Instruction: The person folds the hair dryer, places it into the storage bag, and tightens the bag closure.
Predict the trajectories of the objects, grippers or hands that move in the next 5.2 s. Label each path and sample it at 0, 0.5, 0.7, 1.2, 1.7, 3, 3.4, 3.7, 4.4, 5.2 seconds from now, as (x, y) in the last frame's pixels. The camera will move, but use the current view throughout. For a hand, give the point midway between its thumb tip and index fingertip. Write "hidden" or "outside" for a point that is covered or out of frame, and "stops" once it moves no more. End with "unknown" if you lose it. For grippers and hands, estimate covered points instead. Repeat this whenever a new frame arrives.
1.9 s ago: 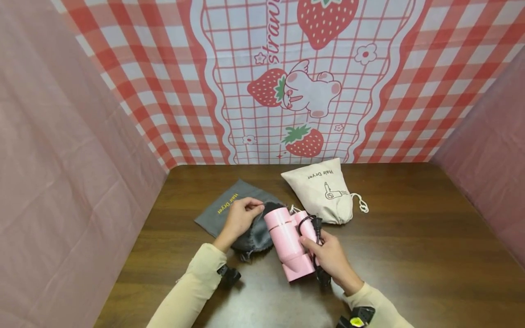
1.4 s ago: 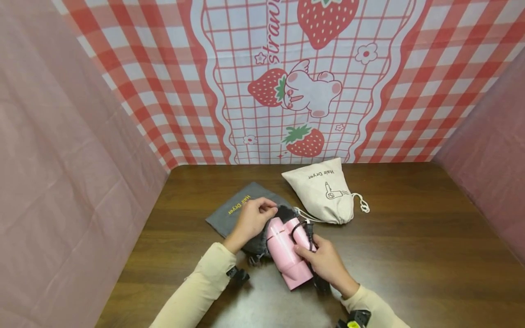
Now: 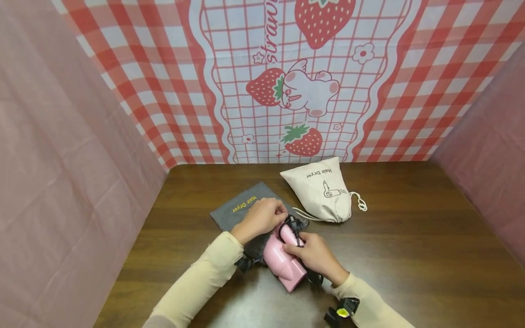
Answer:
pink folding hair dryer: (285, 256) (284, 256) (284, 257) (284, 255) (284, 254) (274, 243) hidden hidden hidden hidden
gray drawstring storage bag: (253, 220) (261, 219) (261, 218) (261, 218) (261, 217) (261, 209) (262, 220) (262, 223) stops
left hand: (291, 214) (293, 222) (287, 225) (272, 233) (272, 231) (286, 224) (287, 236) (286, 235) (287, 240) (287, 240)
right hand: (294, 246) (293, 243) (295, 243) (300, 247) (301, 246) (289, 229) (285, 221) unknown

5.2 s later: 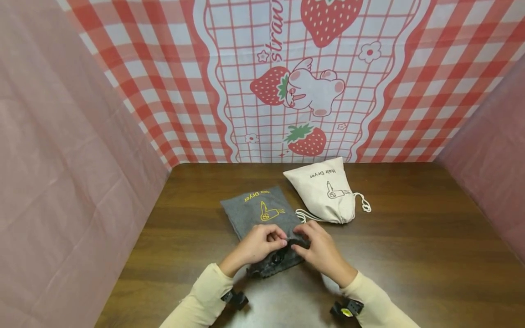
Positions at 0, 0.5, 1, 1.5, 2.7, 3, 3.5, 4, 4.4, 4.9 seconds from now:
left hand: (291, 241) (284, 242) (269, 243) (261, 250) (265, 250) (262, 249) (258, 250) (252, 254) (245, 262) (241, 260)
right hand: (298, 239) (308, 229) (316, 224) (318, 226) (320, 247) (316, 253) (316, 258) (318, 251) (323, 244) (327, 237)

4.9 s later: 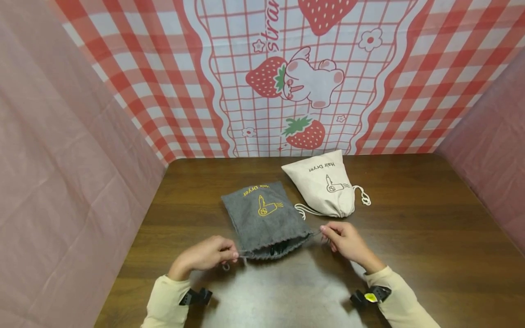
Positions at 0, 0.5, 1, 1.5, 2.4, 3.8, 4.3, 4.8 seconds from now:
gray drawstring storage bag: (266, 219) (267, 215) (265, 215) (260, 209) (262, 203) stops
left hand: (239, 258) (233, 242) (234, 230) (222, 219) (207, 206) (210, 209) stops
right hand: (327, 233) (337, 223) (333, 226) (333, 218) (366, 205) (350, 215) (349, 219) (348, 219)

